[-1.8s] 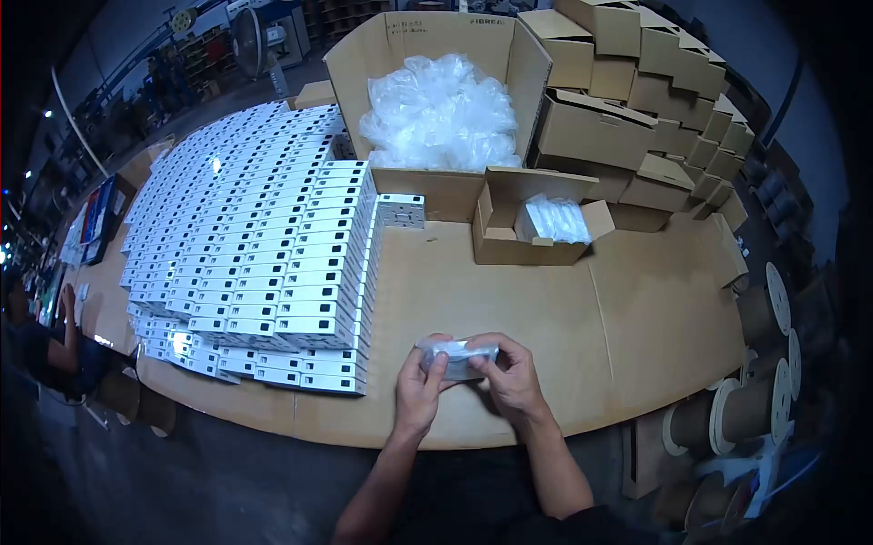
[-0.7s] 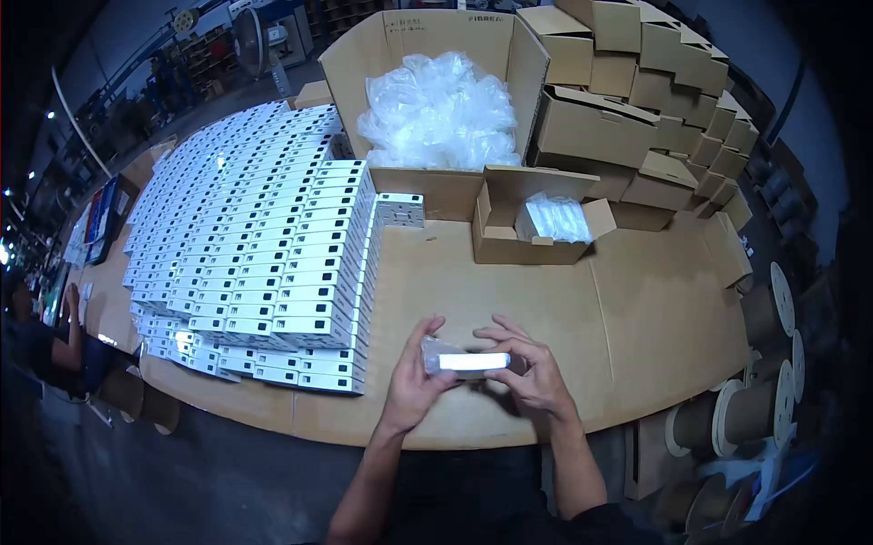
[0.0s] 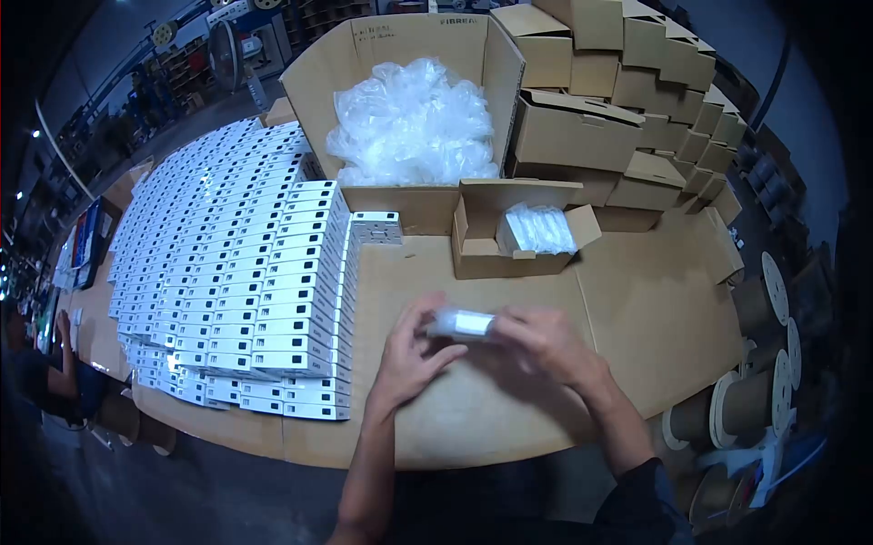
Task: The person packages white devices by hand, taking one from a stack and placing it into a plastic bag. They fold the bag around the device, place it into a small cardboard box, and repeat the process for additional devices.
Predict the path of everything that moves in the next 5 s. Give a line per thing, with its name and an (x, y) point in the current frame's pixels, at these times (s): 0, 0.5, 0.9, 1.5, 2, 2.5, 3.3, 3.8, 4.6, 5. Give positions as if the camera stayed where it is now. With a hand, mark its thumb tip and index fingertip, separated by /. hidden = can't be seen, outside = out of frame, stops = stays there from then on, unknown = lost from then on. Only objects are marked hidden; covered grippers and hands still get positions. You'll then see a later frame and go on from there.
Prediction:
white device in a clear plastic bag: (468, 326) (509, 218) (504, 230) stops
white square device: (377, 228) (377, 228) (377, 228) (386, 228) (394, 235) (429, 193) (448, 81) (479, 151) (489, 391) (499, 369)
clear plastic bag: hidden hidden hidden hidden hidden hidden (374, 65) (451, 233) (438, 421) (454, 408)
left hand: (459, 346)/(451, 307) (465, 297)/(467, 247) (462, 297)/(463, 250) (391, 241)/(376, 205) (392, 246)/(390, 228) (381, 186)/(370, 183) (359, 57)/(351, 50) (412, 214)/(405, 187) (438, 422)/(438, 419) (407, 420)/(393, 419)
right hand: (502, 338)/(497, 326) (518, 237)/(526, 234) (511, 242)/(516, 236) (459, 255)/(451, 227) (423, 281)/(412, 223) (436, 196)/(422, 197) (431, 97)/(428, 81) (472, 174)/(466, 174) (476, 452)/(475, 407) (487, 402)/(484, 399)

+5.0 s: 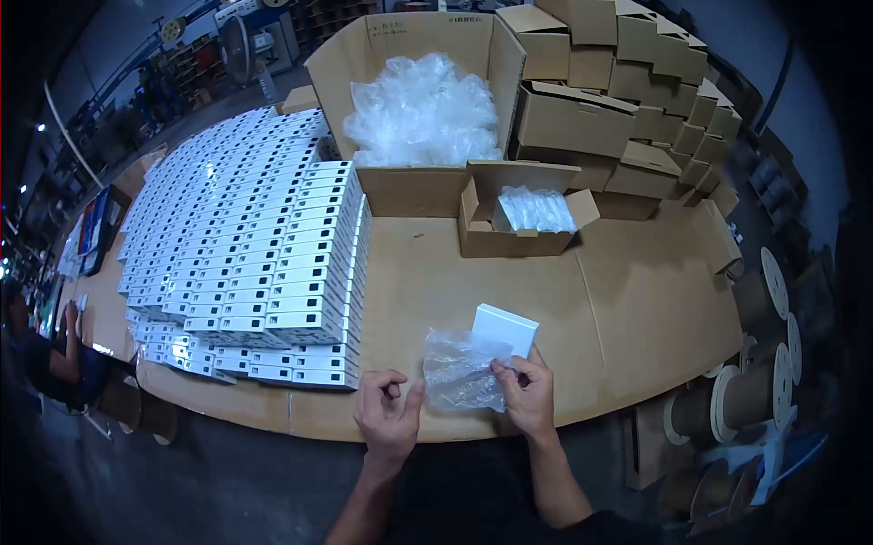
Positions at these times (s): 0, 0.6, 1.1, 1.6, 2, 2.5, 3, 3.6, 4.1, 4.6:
white square device: (503, 338) (496, 354) (487, 367) (485, 372) (509, 346) (533, 330) (444, 348) (446, 352) (450, 363) (453, 365)
clear plastic bag: (461, 372) (467, 394) (463, 402) (459, 405) (460, 369) (457, 384) (455, 381) (446, 380) (445, 381) (447, 364)
left hand: (416, 379)/(403, 378) (464, 379)/(454, 365) (462, 375)/(449, 351) (453, 355)/(449, 338) (467, 392)/(439, 347) (466, 400)/(438, 365) (462, 395)/(436, 360) (409, 366)/(425, 348) (401, 367)/(423, 353) (403, 362)/(410, 339)
right hand: (493, 365)/(490, 363) (482, 384)/(488, 376) (480, 396)/(483, 387) (480, 396)/(485, 393) (494, 374)/(497, 379) (541, 356)/(579, 303) (493, 360)/(463, 354) (484, 357)/(479, 321) (488, 361)/(480, 351) (458, 371)/(465, 340)

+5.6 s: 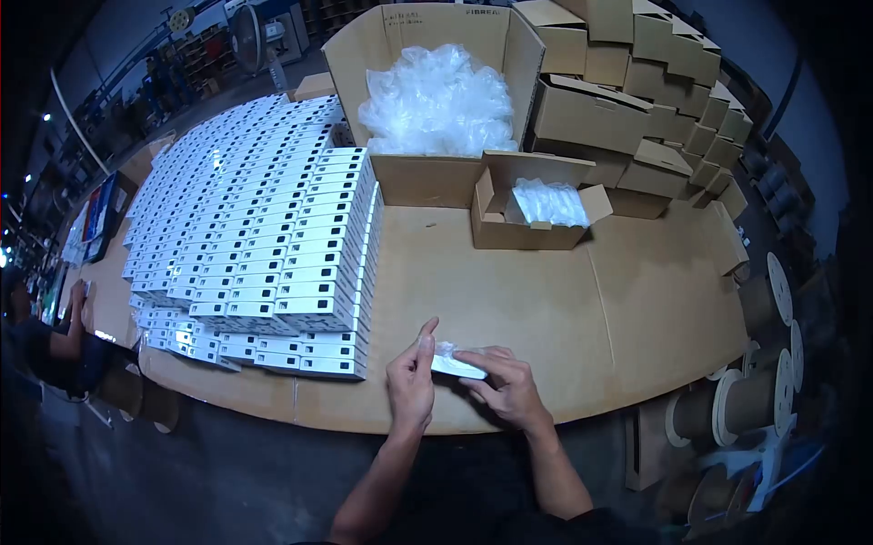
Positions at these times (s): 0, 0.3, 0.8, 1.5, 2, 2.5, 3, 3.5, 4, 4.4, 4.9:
white square device: (458, 367) (465, 367) (472, 348) (529, 182) (515, 199) stops
clear plastic bag: (454, 362) (462, 364) (470, 348) (528, 178) (513, 197) stops
white square device: (310, 313) (310, 313) (310, 313) (310, 313) (310, 313) (310, 313) (310, 313) (306, 296) (367, 309) (490, 171) (494, 53)
left hand: (424, 339)/(435, 326) (429, 348)/(444, 338) (462, 360)/(462, 337) (486, 262)/(487, 217) (486, 257)/(486, 216) (489, 265)/(485, 217) (344, 371)/(334, 337) (309, 347)/(314, 315) (359, 349)/(372, 326) (456, 186)/(461, 166) (436, 46)/(439, 41)
right hand: (462, 383)/(456, 355) (470, 384)/(468, 358) (497, 361)/(484, 333) (539, 198)/(551, 188) (515, 203)/(523, 195) (517, 224)/(520, 204) (407, 324)/(393, 266) (364, 328)/(330, 266) (431, 330)/(420, 278) (499, 179)/(481, 177) (498, 73)/(476, 50)

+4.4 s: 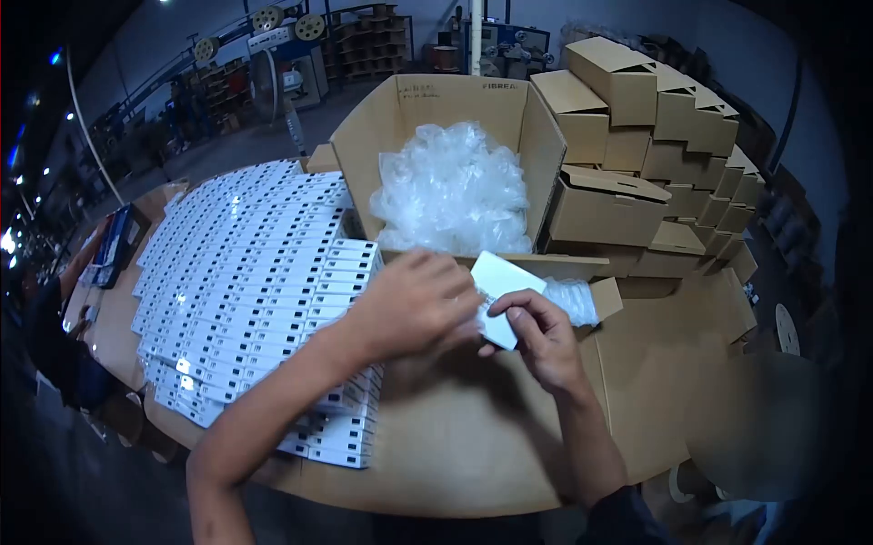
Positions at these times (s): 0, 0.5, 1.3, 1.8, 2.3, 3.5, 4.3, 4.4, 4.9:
white square device: (502, 296) (513, 145) (498, 103) (480, 113) (476, 82) (511, 455) (517, 449) (516, 449) (541, 442)
clear plastic bag: hidden (467, 137) (470, 116) (445, 135) (440, 116) (474, 472) (471, 465) (472, 465) (471, 473)
left hand: (467, 321)/(473, 301) (451, 130)/(455, 125) (454, 110)/(457, 112) (422, 102)/(416, 115) (433, 77)/(428, 78) (465, 451)/(456, 430) (465, 479)/(452, 449) (477, 482)/(460, 450) (477, 487)/(464, 457)
right hand: (511, 309)/(492, 307) (515, 174)/(494, 146) (464, 134)/(481, 101) (467, 133)/(469, 125) (450, 118)/(465, 91) (500, 473)/(498, 476) (507, 467)/(497, 473) (506, 471)/(495, 470) (509, 478)/(522, 464)

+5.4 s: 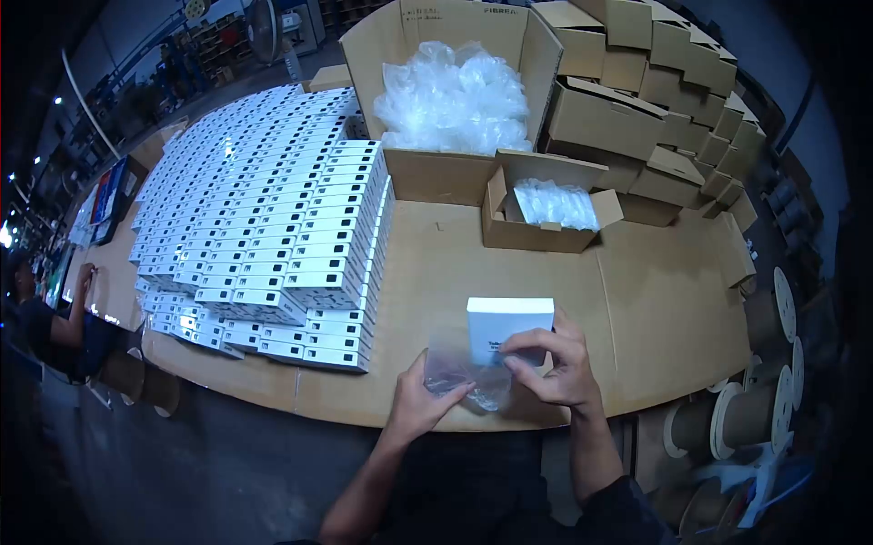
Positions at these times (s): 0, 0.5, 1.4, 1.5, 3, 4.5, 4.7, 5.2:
white square device: (509, 330) (475, 335) (457, 342) (458, 352) (465, 359) (521, 193) (514, 199) (514, 201)
clear plastic bag: (469, 369) (469, 373) (460, 367) (457, 356) (462, 359) (521, 189) (515, 196) (514, 199)
left hand: (471, 386)/(456, 360) (476, 388)/(459, 350) (418, 351)/(438, 334) (414, 347)/(431, 321) (420, 337)/(432, 338) (495, 259)/(492, 213) (497, 254)/(489, 209) (479, 261)/(487, 218)
right hand: (509, 363)/(506, 349) (537, 345)/(471, 331) (494, 348)/(495, 341) (497, 348)/(496, 343) (481, 373)/(480, 352) (523, 207)/(532, 201) (519, 211)/(526, 203) (528, 222)/(531, 201)

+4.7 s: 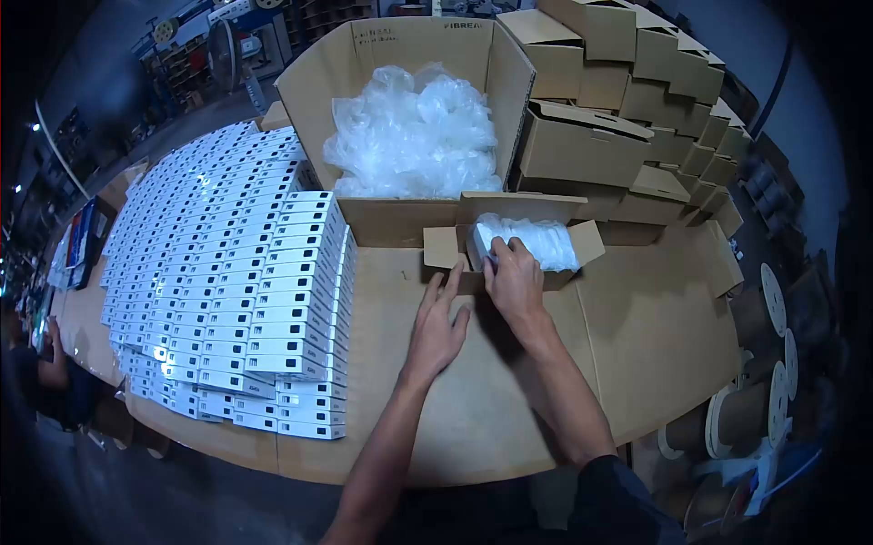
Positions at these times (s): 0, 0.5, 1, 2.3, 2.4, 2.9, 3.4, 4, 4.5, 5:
white square device: (276, 368) (276, 368) (280, 369) (406, 294) (434, 258) (434, 102) (454, 93) (480, 366) (471, 408) (468, 409)
clear plastic bag: hidden hidden hidden hidden hidden (376, 98) (404, 88) (452, 407) (431, 418) (431, 442)
left hand: (468, 309)/(456, 262) (448, 324)/(453, 279) (312, 416)/(294, 387) (409, 372)/(411, 355) (397, 284)/(389, 264) (360, 92)/(356, 95) (385, 73)/(381, 72) (393, 380)/(390, 355) (410, 406)/(412, 408) (404, 433)/(392, 418)
right hand: (490, 259)/(497, 250) (499, 276)/(502, 252) (352, 380)/(305, 356) (423, 312)/(405, 304) (439, 274)/(418, 280) (422, 118)/(409, 102) (412, 134)/(433, 95) (504, 360)/(478, 370) (462, 434)/(456, 412) (447, 436)/(455, 425)

